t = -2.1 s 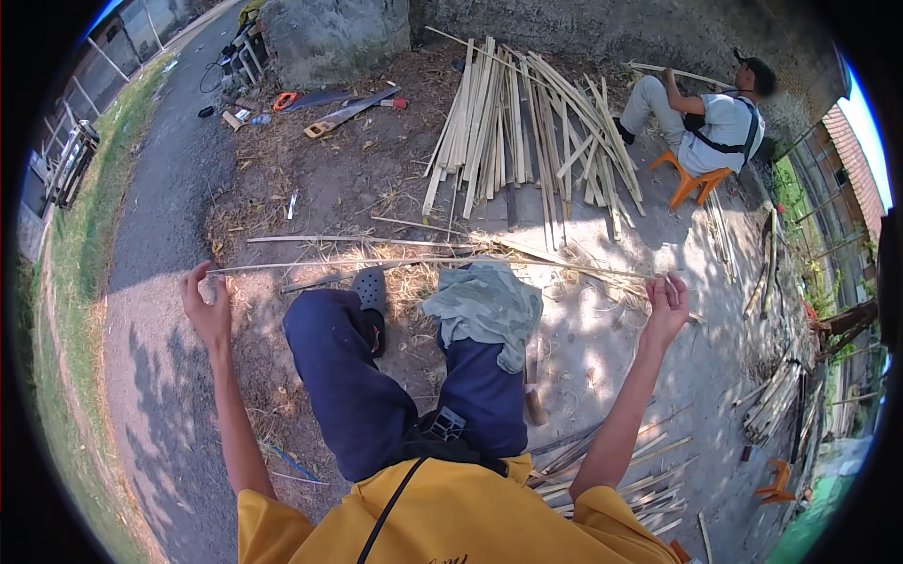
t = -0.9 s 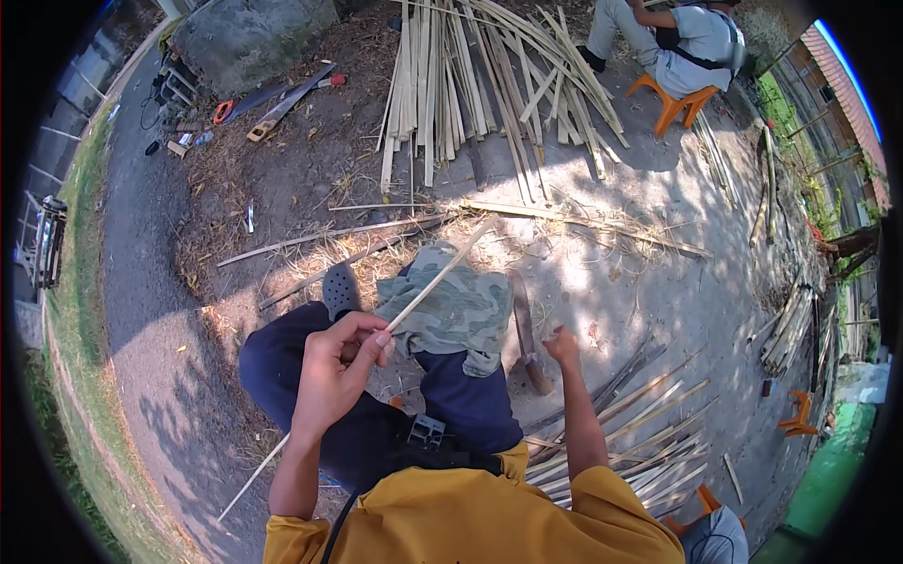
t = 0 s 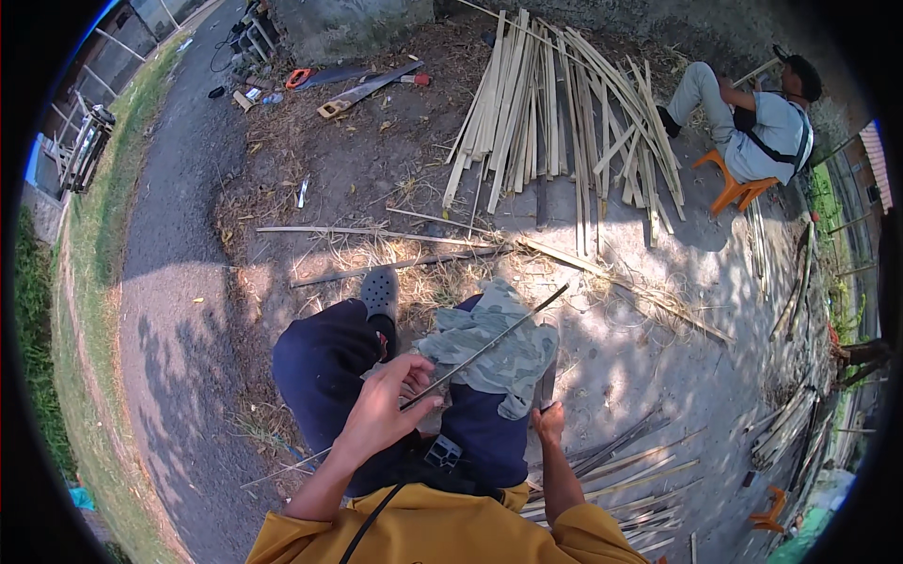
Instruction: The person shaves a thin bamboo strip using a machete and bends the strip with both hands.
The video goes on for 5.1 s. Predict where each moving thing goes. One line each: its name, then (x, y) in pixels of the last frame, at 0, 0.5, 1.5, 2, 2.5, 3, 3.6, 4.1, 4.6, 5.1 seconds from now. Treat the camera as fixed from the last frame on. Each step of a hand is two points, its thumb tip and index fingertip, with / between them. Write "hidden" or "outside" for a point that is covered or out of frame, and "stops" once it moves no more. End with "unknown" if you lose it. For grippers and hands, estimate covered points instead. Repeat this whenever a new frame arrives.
thin bamboo strip: (409, 403) (418, 397) (443, 377) (462, 379) (450, 382) (443, 394) (408, 428) (441, 402) (414, 423) (343, 461)
machete: (547, 381) (584, 363) (608, 373) (474, 322) (442, 344) (440, 349) (455, 320) (439, 340) (438, 351) (470, 303)
left hand: (439, 398)/(428, 368) (408, 405)/(403, 396) (448, 372)/(451, 380) (468, 369)/(476, 389) (467, 364)/(474, 381) (451, 382)/(453, 392) (419, 417)/(421, 426) (460, 384)/(461, 386) (429, 409)/(429, 413) (333, 469)/(334, 475)
right hand: (532, 407)/(551, 403) (581, 384)/(570, 398) (591, 398)/(582, 405) (506, 387)/(528, 374) (485, 379)/(515, 366) (483, 381)/(518, 369) (496, 366)/(521, 362) (484, 376)/(515, 365) (479, 377)/(510, 366) (505, 352)/(527, 341)

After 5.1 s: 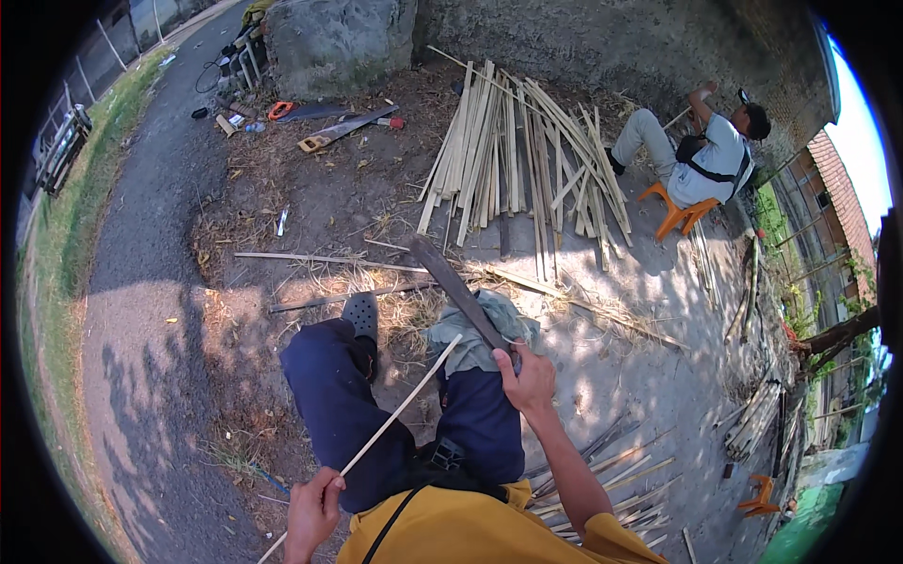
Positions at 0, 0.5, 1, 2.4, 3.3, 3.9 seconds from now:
thin bamboo strip: (348, 467) (406, 398) (451, 372) (366, 458) (430, 434) (428, 413)
machete: (466, 303) (573, 284) (452, 312) (486, 293) (462, 309) (462, 307)
left hand: (340, 476)/(340, 483) (411, 392)/(412, 404) (459, 365)/(461, 371) (360, 460)/(367, 466) (463, 407)/(449, 380) (463, 375)/(460, 371)
right hand: (494, 349)/(510, 342) (570, 343)/(547, 357) (494, 356)/(514, 350) (506, 344)/(510, 354) (490, 349)/(504, 352) (494, 355)/(505, 355)

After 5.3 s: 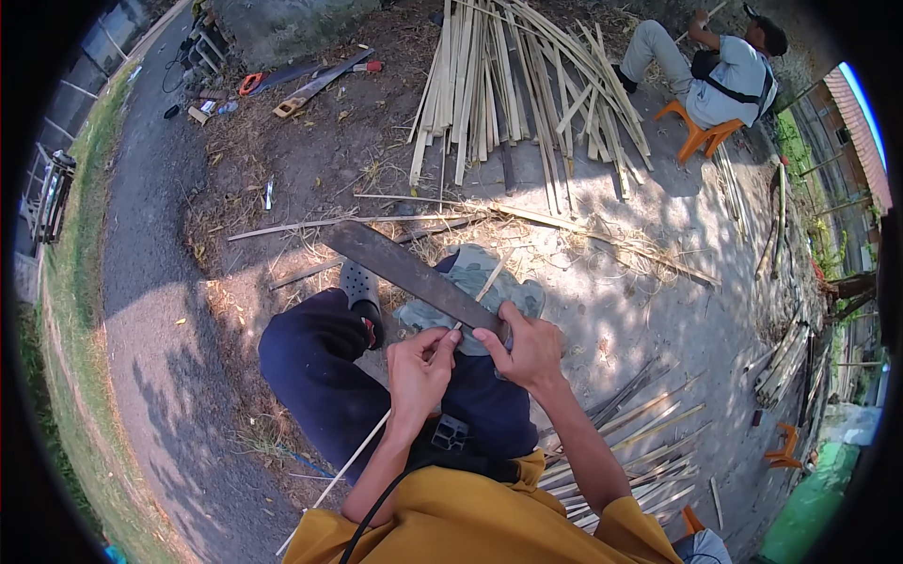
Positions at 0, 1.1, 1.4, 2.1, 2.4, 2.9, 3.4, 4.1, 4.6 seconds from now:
thin bamboo strip: (406, 392) (398, 395) (396, 401) (405, 403) (406, 403) (369, 446) (357, 408) (395, 373) (398, 383)
machete: (430, 286) (433, 283) (428, 291) (436, 283) (437, 279) (449, 265) (609, 265) (594, 258) (614, 262)
left hand: (451, 333)/(454, 339) (444, 342)/(446, 345) (440, 351)/(441, 354) (452, 350)/(453, 353) (446, 356)/(450, 359) (412, 382)/(417, 386) (395, 373)/(395, 378) (449, 354)/(443, 339) (443, 364)/(441, 352)
right hand: (475, 329)/(503, 319) (474, 332)/(502, 319) (468, 337)/(497, 323) (478, 327)/(504, 319) (480, 325)/(504, 319) (491, 312)/(509, 311) (602, 300)/(583, 321) (533, 317)/(553, 319) (545, 303)/(564, 303)

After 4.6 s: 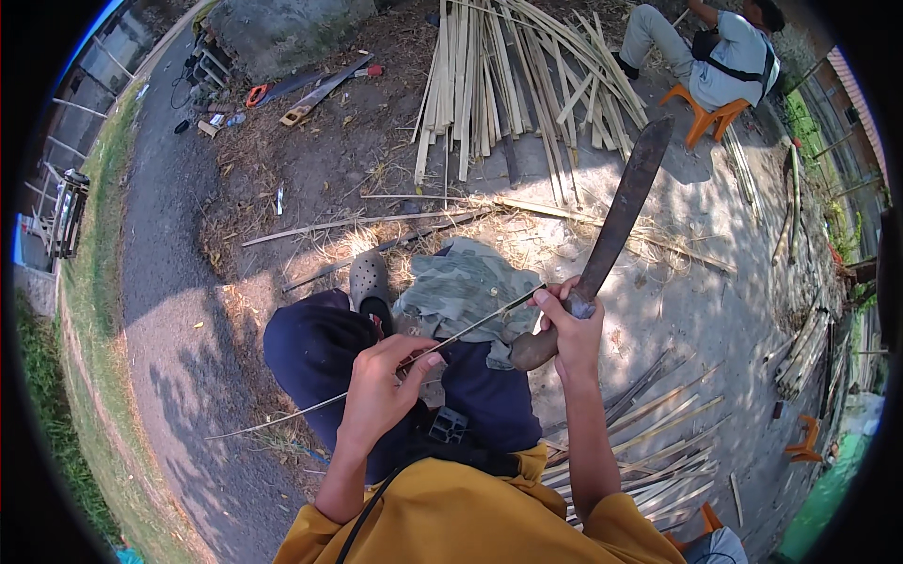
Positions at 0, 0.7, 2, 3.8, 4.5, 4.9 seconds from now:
thin bamboo strip: (391, 371) (406, 378) (408, 381) (372, 426) (360, 397) (371, 392)
machete: (608, 244) (432, 284) (410, 300) (501, 258) (565, 333) (577, 293)
left hand: (435, 352)/(433, 340) (429, 338)/(436, 350) (426, 355)/(430, 373) (391, 405)/(393, 418) (389, 380)/(388, 374) (418, 358)/(414, 350)
right hand: (538, 289)/(559, 289) (479, 337)/(504, 325) (457, 345)/(489, 325) (522, 317)/(526, 329) (557, 351)/(570, 357) (577, 326)/(565, 342)

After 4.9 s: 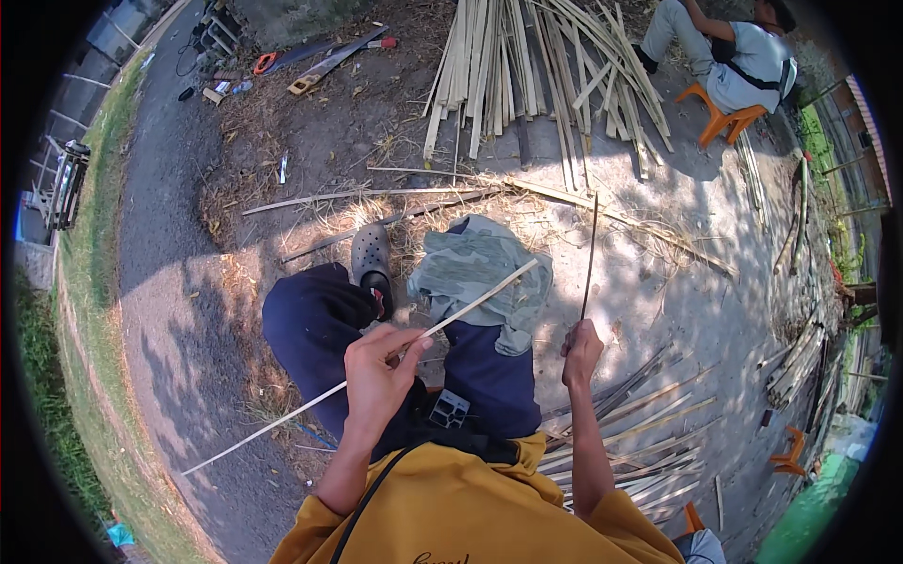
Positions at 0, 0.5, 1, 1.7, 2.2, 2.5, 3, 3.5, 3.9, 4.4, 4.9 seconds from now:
thin bamboo strip: (374, 369) (393, 365) (395, 372) (406, 373) (398, 392) (395, 403) (392, 396) (394, 399) (386, 404) (363, 417) (366, 365)
machete: (587, 282) (429, 274) (416, 270) (412, 271) (410, 281) (415, 272) (422, 270) (419, 275) (419, 272) (511, 249) (572, 305)
left hand: (426, 337)/(422, 328) (441, 328)/(441, 327) (438, 333)/(439, 334) (445, 340)/(445, 342) (431, 361)/(432, 360) (427, 373)/(429, 375) (427, 363)/(430, 364) (431, 366)/(434, 368) (420, 375)/(423, 376) (395, 396)/(399, 397) (394, 344)/(397, 337)
right hand: (584, 315)/(571, 331) (482, 322)/(513, 309) (479, 320)/(509, 305) (478, 321)/(506, 303) (477, 323)/(505, 306) (483, 317)/(510, 302) (483, 311)/(509, 297) (480, 315)/(506, 300) (485, 315)/(509, 299) (553, 305)/(545, 318) (566, 314)/(573, 324)

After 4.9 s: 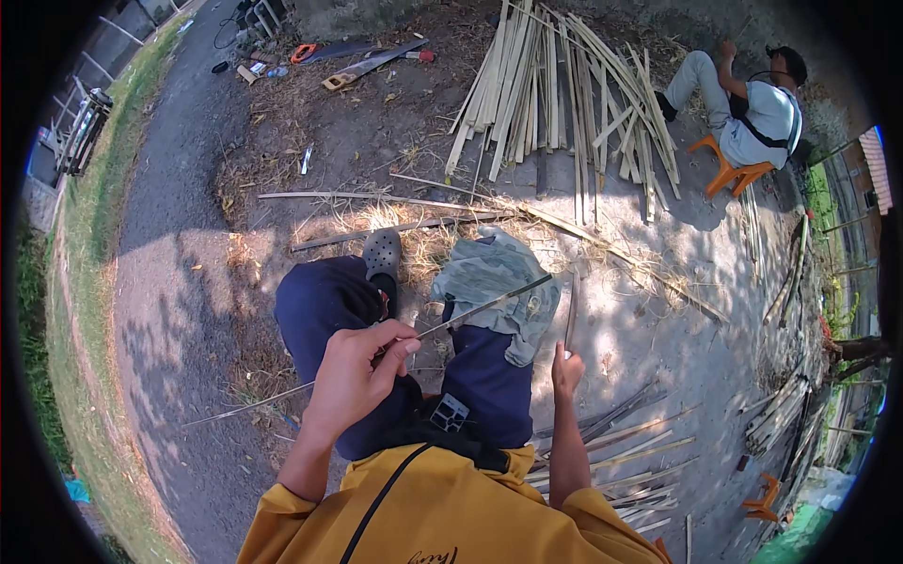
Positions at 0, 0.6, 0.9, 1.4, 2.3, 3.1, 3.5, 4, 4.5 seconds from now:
thin bamboo strip: (378, 355) (377, 347) (362, 342) (382, 298) (416, 259) (435, 119) (427, 112) (437, 62) (440, 51)
machete: (570, 327) (548, 338) stops
left hand: (408, 338)/(412, 333) (437, 328)/(437, 324) (476, 332)/(471, 327) (329, 314)/(280, 234) (191, 310)/(183, 308) (231, 295)/(226, 288) (234, 262)/(228, 254) (234, 224)/(228, 217) (241, 224)/(234, 216)
right hand: (560, 338)/(566, 349) (556, 337)/(564, 335) (599, 318)/(616, 274) (653, 312)/(647, 306) (681, 281)/(687, 269) (673, 280)/(687, 272) (652, 261)/(656, 253) (665, 234)/(669, 222) (662, 231)/(675, 220)

